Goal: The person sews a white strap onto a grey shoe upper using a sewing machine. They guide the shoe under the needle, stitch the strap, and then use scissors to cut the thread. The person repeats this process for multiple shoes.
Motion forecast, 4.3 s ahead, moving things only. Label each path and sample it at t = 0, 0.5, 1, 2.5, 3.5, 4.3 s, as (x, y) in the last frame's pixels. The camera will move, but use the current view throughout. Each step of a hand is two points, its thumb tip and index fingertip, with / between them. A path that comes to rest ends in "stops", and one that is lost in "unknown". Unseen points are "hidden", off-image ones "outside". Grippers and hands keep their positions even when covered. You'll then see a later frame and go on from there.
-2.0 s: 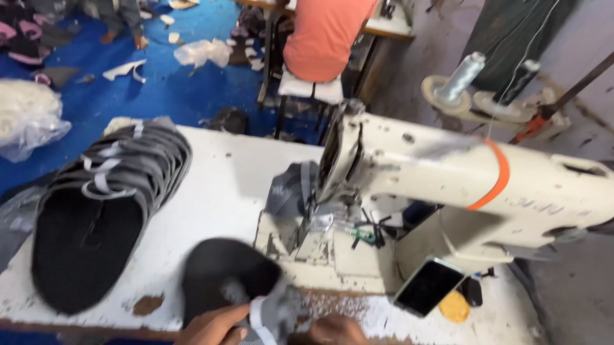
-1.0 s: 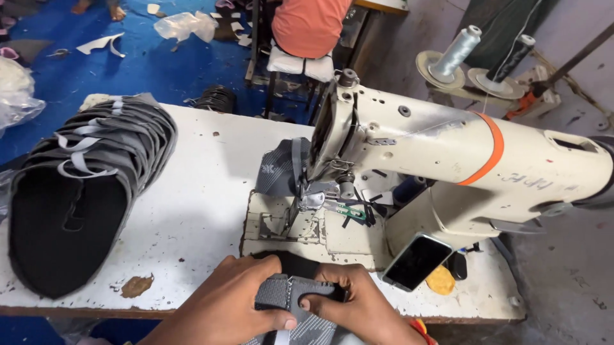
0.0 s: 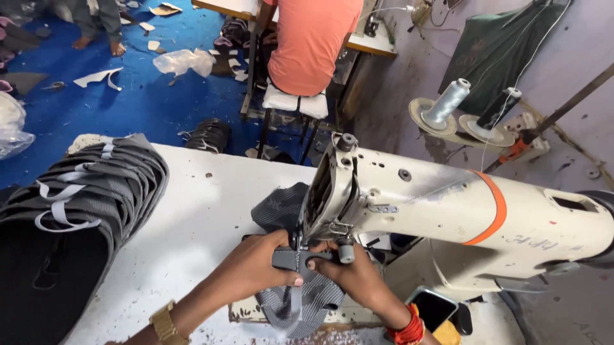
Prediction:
grey shoe upper with white strap: (297, 286) (294, 286) (288, 277) (269, 286) (274, 284) (275, 279)
left hand: (299, 287)/(281, 264) (297, 276)/(283, 257) (297, 263)/(289, 235) (288, 297)/(286, 270) (286, 289)/(290, 272) (285, 295)/(283, 262)
right hand: (314, 265)/(313, 250) (310, 256)/(311, 244) (334, 236)/(334, 223) (298, 298)/(285, 268) (296, 323)/(289, 307) (298, 320)/(284, 282)

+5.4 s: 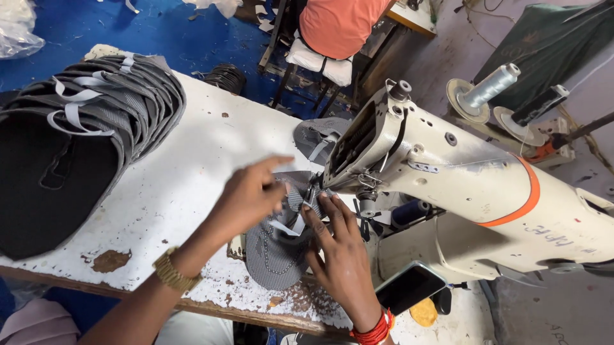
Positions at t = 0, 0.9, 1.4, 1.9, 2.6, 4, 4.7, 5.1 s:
grey shoe upper with white strap: (280, 235) (280, 231) (297, 229) (300, 228) (301, 227) (302, 215) (307, 188) (306, 173)
left hand: (288, 188)/(291, 159) (311, 177)/(320, 173) (297, 187)/(282, 170) (295, 203)/(274, 184) (295, 200)/(274, 183) (287, 230)/(290, 206) (303, 187)/(300, 162) (302, 157)/(301, 115)
right hand: (312, 253)/(306, 206) (313, 239)/(306, 202) (338, 235)/(322, 199) (334, 239)/(320, 203) (344, 244)/(337, 207) (325, 244)/(323, 215) (335, 215)/(330, 190) (337, 218)/(330, 196)

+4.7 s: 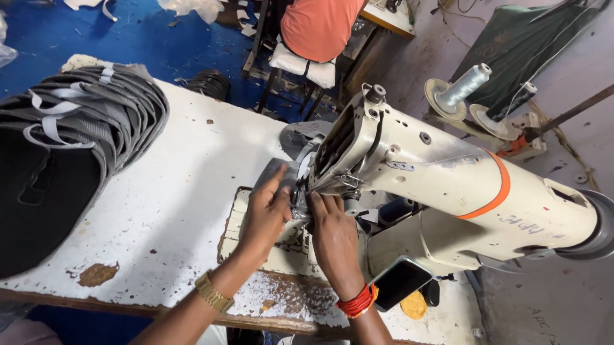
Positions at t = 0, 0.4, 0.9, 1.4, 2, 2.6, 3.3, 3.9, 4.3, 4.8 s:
grey shoe upper with white strap: (293, 192) (290, 177) (275, 202) (298, 251) (273, 263) (283, 257) (276, 255) (278, 254) (274, 253) (278, 258)
left hand: (288, 191)/(285, 166) (285, 161)/(280, 120) (285, 217)/(239, 160) (266, 196)/(268, 187) (294, 244)/(278, 228) (299, 232)/(285, 218) (290, 223)/(283, 216) (294, 225)/(287, 211) (295, 221)/(286, 212) (290, 215)/(285, 207)
right hand: (322, 216)/(315, 193) (324, 219)/(316, 198) (331, 214)/(327, 205) (325, 217)/(318, 211) (315, 244)/(313, 229) (301, 275)/(300, 268) (298, 256)/(296, 243) (296, 253)/(295, 239) (292, 252)/(293, 237) (292, 269)/(302, 229)

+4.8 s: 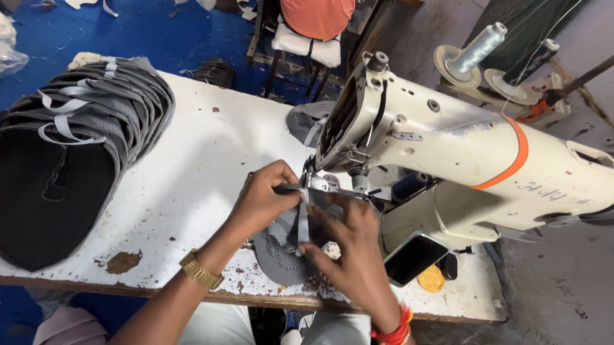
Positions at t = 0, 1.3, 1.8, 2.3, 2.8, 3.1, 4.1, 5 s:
left hand: (300, 195)/(295, 188) (298, 185)/(294, 176) (283, 218)/(270, 187) (293, 217)/(299, 195) (297, 216)/(307, 197) (298, 214)/(308, 198) (298, 226)/(296, 191) (302, 211)/(297, 183)
right hand: (304, 247)/(313, 208) (316, 241)/(301, 190) (325, 233)/(312, 200) (313, 219)/(308, 204) (311, 231)/(306, 217) (311, 231)/(305, 219) (316, 248)/(307, 208) (314, 241)/(305, 196)

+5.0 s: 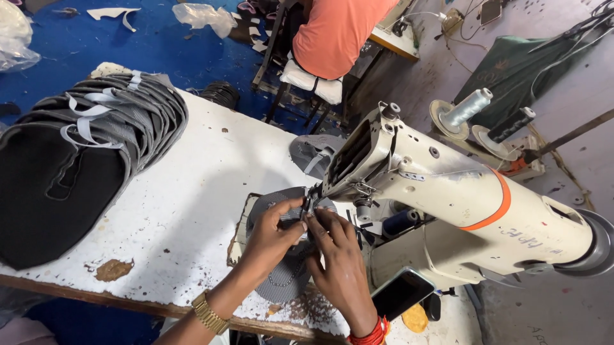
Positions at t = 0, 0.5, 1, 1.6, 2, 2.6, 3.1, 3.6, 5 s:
grey shoe upper with white strap: (290, 244) (290, 244) (291, 244) (286, 248) (282, 244) (282, 242) (281, 244) (302, 231) (297, 231)
left hand: (303, 230)/(300, 203) (305, 235)/(301, 201) (303, 235)/(300, 201) (305, 227)/(310, 197) (293, 183)/(294, 163) (311, 190)/(309, 191) (307, 191)/(308, 187) (301, 212)/(288, 193) (290, 193)/(304, 187)
right hand: (313, 259)/(310, 215) (315, 261)/(306, 216) (317, 264)/(306, 215) (317, 258)/(308, 212) (320, 259)/(304, 213) (320, 256)/(306, 210) (320, 256)/(305, 211) (324, 241)/(318, 206) (321, 247)/(328, 208)

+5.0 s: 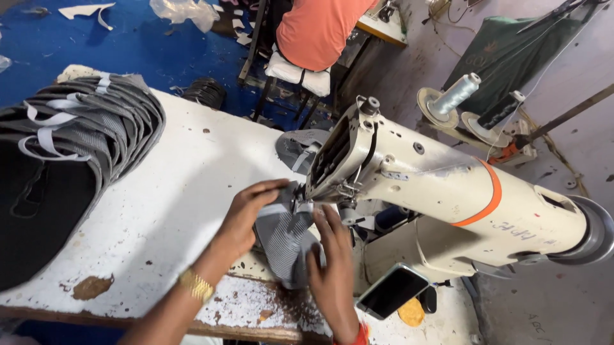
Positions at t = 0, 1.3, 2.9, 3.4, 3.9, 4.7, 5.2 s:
grey shoe upper with white strap: (286, 235) (288, 197) (291, 185) (290, 176) stops
grey shoe upper with white strap: (40, 206) (40, 206) (40, 206) (40, 206) (36, 198) (230, 291) (294, 342)
left hand: (279, 195)/(293, 188) (283, 213)/(278, 181) (295, 208)/(289, 181) (107, 161)/(94, 161) (98, 138)/(71, 126) (235, 330)/(241, 306) outside/(307, 281)
right hand: (312, 249)/(317, 210) (319, 229)/(314, 199) (321, 215)/(317, 204) unknown

